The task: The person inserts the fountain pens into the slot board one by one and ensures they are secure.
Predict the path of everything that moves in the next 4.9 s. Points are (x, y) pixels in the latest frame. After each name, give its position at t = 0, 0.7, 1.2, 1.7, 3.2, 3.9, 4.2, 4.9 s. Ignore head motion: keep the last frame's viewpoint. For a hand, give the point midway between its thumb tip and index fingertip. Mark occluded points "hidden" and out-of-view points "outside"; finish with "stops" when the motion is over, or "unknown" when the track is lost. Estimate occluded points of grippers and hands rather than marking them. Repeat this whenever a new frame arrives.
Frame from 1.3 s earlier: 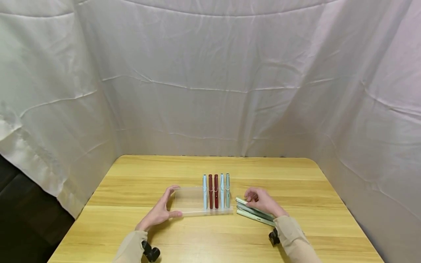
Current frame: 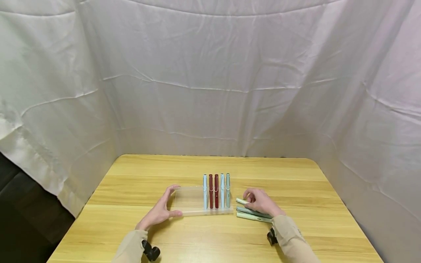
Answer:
light green fountain pen: (245, 203) (246, 201) (245, 199) (245, 197) (235, 195) (226, 194) (221, 193) (212, 192)
right hand: (246, 202) (245, 202) (244, 200) (242, 196) (231, 186) (222, 181) (220, 180) (213, 179)

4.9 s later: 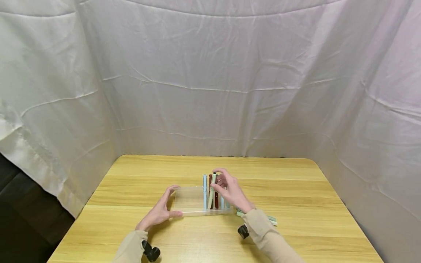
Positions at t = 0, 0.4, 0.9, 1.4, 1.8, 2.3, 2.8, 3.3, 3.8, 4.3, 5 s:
light green fountain pen: (212, 192) (207, 192) (204, 192) (202, 195) (201, 195) (200, 194) stops
gray-green fountain pen: (270, 218) (270, 218) (270, 218) (270, 218) (270, 218) (270, 218) (270, 218) (270, 218) (270, 218) (270, 218) (254, 214)
right hand: (213, 179) (209, 179) (205, 181) (202, 184) (201, 184) (200, 183) (199, 182) (206, 183) (240, 200) (246, 208) (247, 209)

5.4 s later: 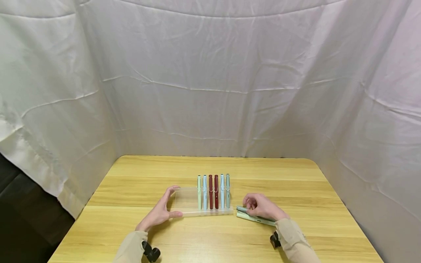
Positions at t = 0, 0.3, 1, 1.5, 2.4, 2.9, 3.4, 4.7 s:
gray-green fountain pen: (252, 213) (250, 210) (247, 206) (245, 201) (240, 193) (237, 193) (231, 193) (208, 192)
right hand: (248, 210) (247, 209) (244, 207) (240, 201) (237, 191) (234, 187) (229, 184) (209, 179)

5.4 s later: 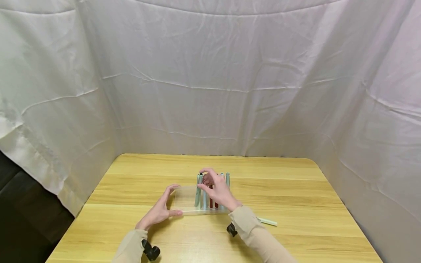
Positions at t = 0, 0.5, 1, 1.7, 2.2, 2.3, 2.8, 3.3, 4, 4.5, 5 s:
light green fountain pen: (264, 221) (264, 221) (264, 221) (264, 221) (264, 221) (264, 221) (264, 221) (264, 221) (256, 222) stops
right hand: (199, 179) (196, 182) (194, 186) (193, 183) (193, 181) (194, 181) (212, 184) (241, 203) (244, 215) (244, 214) (245, 211)

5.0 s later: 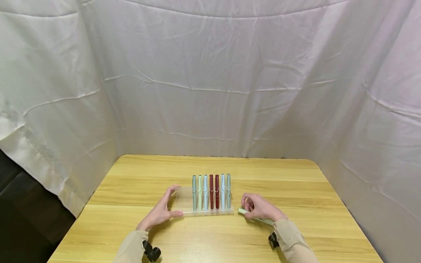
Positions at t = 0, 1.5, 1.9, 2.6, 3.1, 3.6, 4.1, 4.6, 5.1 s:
light green fountain pen: (257, 218) (247, 204) (246, 203) (241, 200) (235, 197) (222, 193) (207, 193) (198, 192) (193, 192)
right hand: (246, 212) (243, 190) (244, 189) (243, 189) (235, 189) (224, 188) (210, 182) (201, 178) (194, 181)

